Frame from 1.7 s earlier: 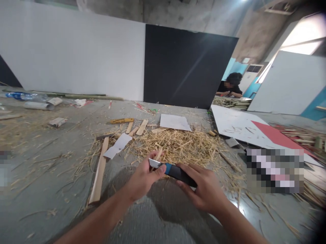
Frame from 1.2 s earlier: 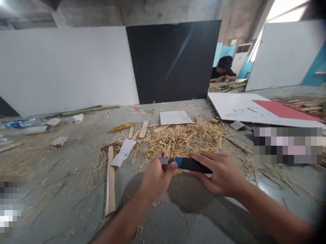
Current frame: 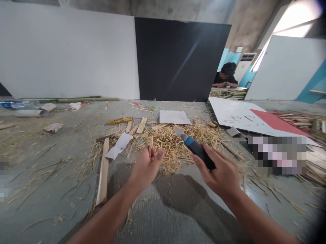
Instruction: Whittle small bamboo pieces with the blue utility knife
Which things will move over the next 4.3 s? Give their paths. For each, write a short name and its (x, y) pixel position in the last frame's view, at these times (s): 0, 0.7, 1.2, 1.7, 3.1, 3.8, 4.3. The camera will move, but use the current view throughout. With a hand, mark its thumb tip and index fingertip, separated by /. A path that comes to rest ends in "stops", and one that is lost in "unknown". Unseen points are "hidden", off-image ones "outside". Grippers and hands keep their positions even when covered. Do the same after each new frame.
blue and black utility knife: (195, 147) (179, 163) (180, 165) (183, 164) (181, 166) (181, 162) (182, 153)
small bamboo piece: (151, 146) (158, 151) (160, 151) (162, 151) (162, 154) (156, 155) (152, 149)
left hand: (164, 150)/(155, 158) (170, 157)/(164, 159) (172, 161)/(163, 163) (175, 163)/(165, 162) (178, 165)/(166, 166) (173, 158)/(161, 162) (166, 153)/(160, 148)
right hand: (196, 157)/(199, 144) (186, 173)/(183, 157) (188, 175)/(183, 160) (191, 172)/(189, 157) (189, 175)/(184, 157) (186, 171)/(187, 157) (187, 164)/(186, 153)

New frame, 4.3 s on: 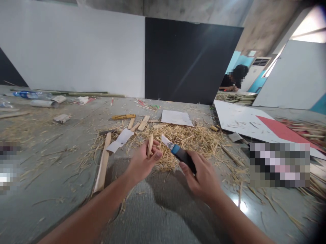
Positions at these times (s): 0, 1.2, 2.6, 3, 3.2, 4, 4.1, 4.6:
blue and black utility knife: (179, 152) (174, 159) (174, 162) (176, 160) (176, 158) (174, 159) (175, 162) (174, 164)
small bamboo piece: (150, 146) (156, 147) (157, 150) (158, 149) (157, 146) (156, 155) (156, 156) (161, 153)
left hand: (163, 151)/(158, 146) (167, 154)/(163, 146) (167, 155)/(164, 157) (166, 155)/(162, 155) (166, 153)/(161, 152) (168, 155)/(162, 161) (168, 156)/(163, 161) (170, 158)/(166, 159)
right hand: (183, 163)/(183, 153) (181, 170)/(178, 151) (180, 172)/(177, 156) (183, 169)/(181, 151) (181, 168)/(181, 150) (181, 168)/(174, 153) (179, 170)/(172, 153) (176, 171)/(173, 156)

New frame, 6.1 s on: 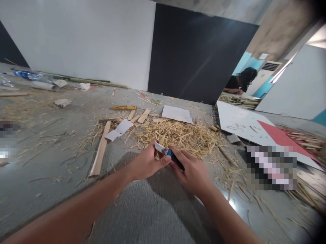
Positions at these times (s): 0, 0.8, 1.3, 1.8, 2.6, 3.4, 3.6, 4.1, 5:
blue and black utility knife: (172, 156) (173, 159) (175, 156) (181, 152) (174, 159) (183, 149) (175, 154) (174, 160) (176, 154)
small bamboo piece: (160, 142) (162, 144) (160, 143) (158, 145) (164, 147) (157, 145) (159, 149) (165, 149) (162, 146)
left hand: (171, 157)/(164, 150) (171, 159)/(166, 148) (171, 153)/(159, 156) (171, 154)/(158, 157) (171, 154)/(170, 158) (168, 148)/(162, 154) (170, 152)/(164, 152) (172, 158)/(168, 153) (173, 148)/(160, 160)
right hand: (171, 162)/(169, 147) (173, 166)/(171, 151) (176, 163)/(174, 147) (181, 158)/(179, 142) (174, 166)/(174, 156) (182, 156)/(183, 148) (175, 161)/(174, 153) (174, 169)/(173, 159) (176, 159)/(178, 156)

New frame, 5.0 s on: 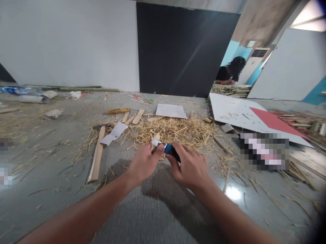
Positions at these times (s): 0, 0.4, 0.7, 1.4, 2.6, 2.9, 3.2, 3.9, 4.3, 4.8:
blue and black utility knife: (169, 149) (177, 142) (168, 153) (170, 152) (167, 154) (166, 155) (167, 157) (168, 151) (171, 146) (163, 157)
small bamboo piece: (155, 143) (153, 142) (156, 143) (155, 151) (153, 145) (152, 145) (153, 146) (151, 145) (147, 144) (152, 146)
left hand: (165, 144)/(154, 157) (161, 145)/(156, 152) (166, 153)/(161, 151) (165, 151)/(153, 162) (167, 154)/(160, 152) (168, 154)/(157, 151) (168, 157)/(157, 156) (166, 150)/(155, 154) (161, 146)/(152, 151) (164, 155)/(156, 155)
right hand: (169, 154)/(172, 151) (176, 148)/(177, 144) (168, 160)/(168, 152) (171, 158)/(172, 151) (167, 162)/(167, 152) (167, 164)/(166, 156) (168, 165)/(166, 156) (170, 154)/(172, 149) (171, 151)/(170, 141) (165, 164)/(161, 155)

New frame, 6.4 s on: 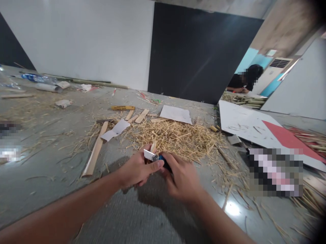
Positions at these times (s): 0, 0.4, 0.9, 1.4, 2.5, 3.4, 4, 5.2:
blue and black utility knife: (162, 161) (162, 162) (163, 161) (164, 153) (161, 159) (163, 157) stops
left hand: (164, 163)/(155, 159) (164, 163)/(155, 158) (164, 161)/(153, 161) (164, 155)/(156, 156) (162, 158)/(155, 158) (162, 156)/(160, 144) (162, 153)/(157, 145) (162, 153)/(158, 152)
right hand: (161, 169)/(159, 158) (162, 171)/(161, 165) (163, 169)/(163, 160) (164, 159)/(167, 155) (160, 167)/(160, 159) (162, 164)/(162, 158) (165, 159)/(167, 153) (163, 162)/(165, 156)

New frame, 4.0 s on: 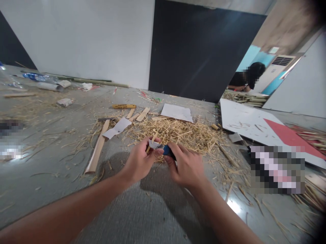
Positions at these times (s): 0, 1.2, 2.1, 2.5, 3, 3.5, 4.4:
blue and black utility knife: (167, 150) (165, 152) (180, 142) (168, 152) (166, 154) (185, 142) (167, 156)
small bamboo piece: (151, 144) (154, 142) (147, 141) (152, 151) (156, 146) (151, 144) (158, 147)
left hand: (164, 150)/(158, 142) (163, 150)/(159, 149) (158, 143)/(153, 145) (167, 153)/(160, 152) (166, 155)/(158, 164) (161, 146)/(154, 154) (168, 157)/(157, 166)
right hand: (166, 156)/(168, 150) (165, 159)/(166, 153) (177, 146)/(180, 147) (166, 158)/(168, 153) (165, 160)/(170, 157) (180, 147)/(183, 148) (167, 161)/(173, 159)

